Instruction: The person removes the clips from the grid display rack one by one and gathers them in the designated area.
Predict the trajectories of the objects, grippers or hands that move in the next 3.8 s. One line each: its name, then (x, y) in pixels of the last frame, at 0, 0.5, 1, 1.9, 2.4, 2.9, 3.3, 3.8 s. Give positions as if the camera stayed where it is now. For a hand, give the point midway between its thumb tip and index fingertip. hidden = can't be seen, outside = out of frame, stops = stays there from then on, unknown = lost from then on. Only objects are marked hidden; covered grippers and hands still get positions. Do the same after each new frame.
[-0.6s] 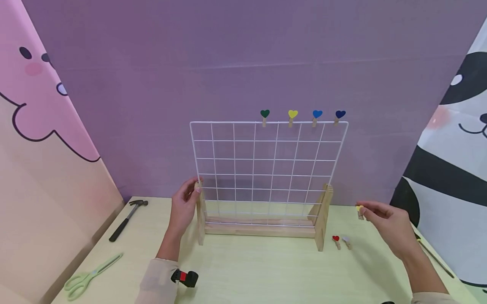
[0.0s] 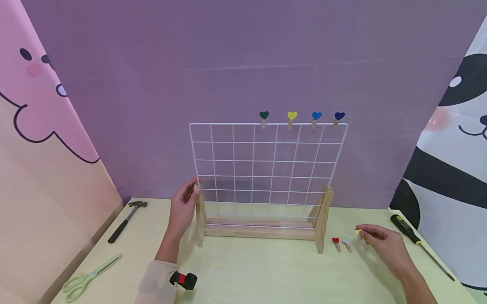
pale yellow heart clip: (359, 235) (357, 243) stops
right hand: (362, 227) (360, 235) (361, 236) (368, 228) (378, 184) (371, 134) (359, 107) (328, 94)

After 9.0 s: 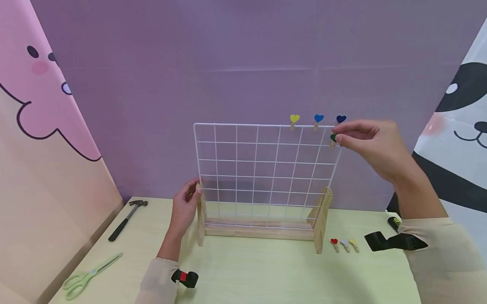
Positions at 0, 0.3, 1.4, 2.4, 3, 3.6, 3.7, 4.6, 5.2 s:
green heart clip: (333, 140) (346, 159) (367, 224) (364, 244) stops
right hand: (341, 137) (354, 155) (371, 217) (368, 236) (368, 237) (369, 236) (369, 234) (382, 154) (365, 108)

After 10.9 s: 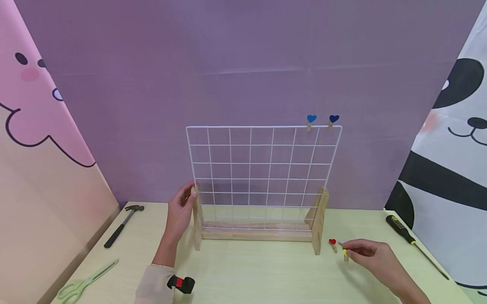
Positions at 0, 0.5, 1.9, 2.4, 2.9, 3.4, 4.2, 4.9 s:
bright yellow heart clip: (345, 255) (343, 263) (340, 266) stops
right hand: (349, 245) (346, 254) (356, 229) (365, 186) (372, 150) (368, 127) (338, 111) (318, 117)

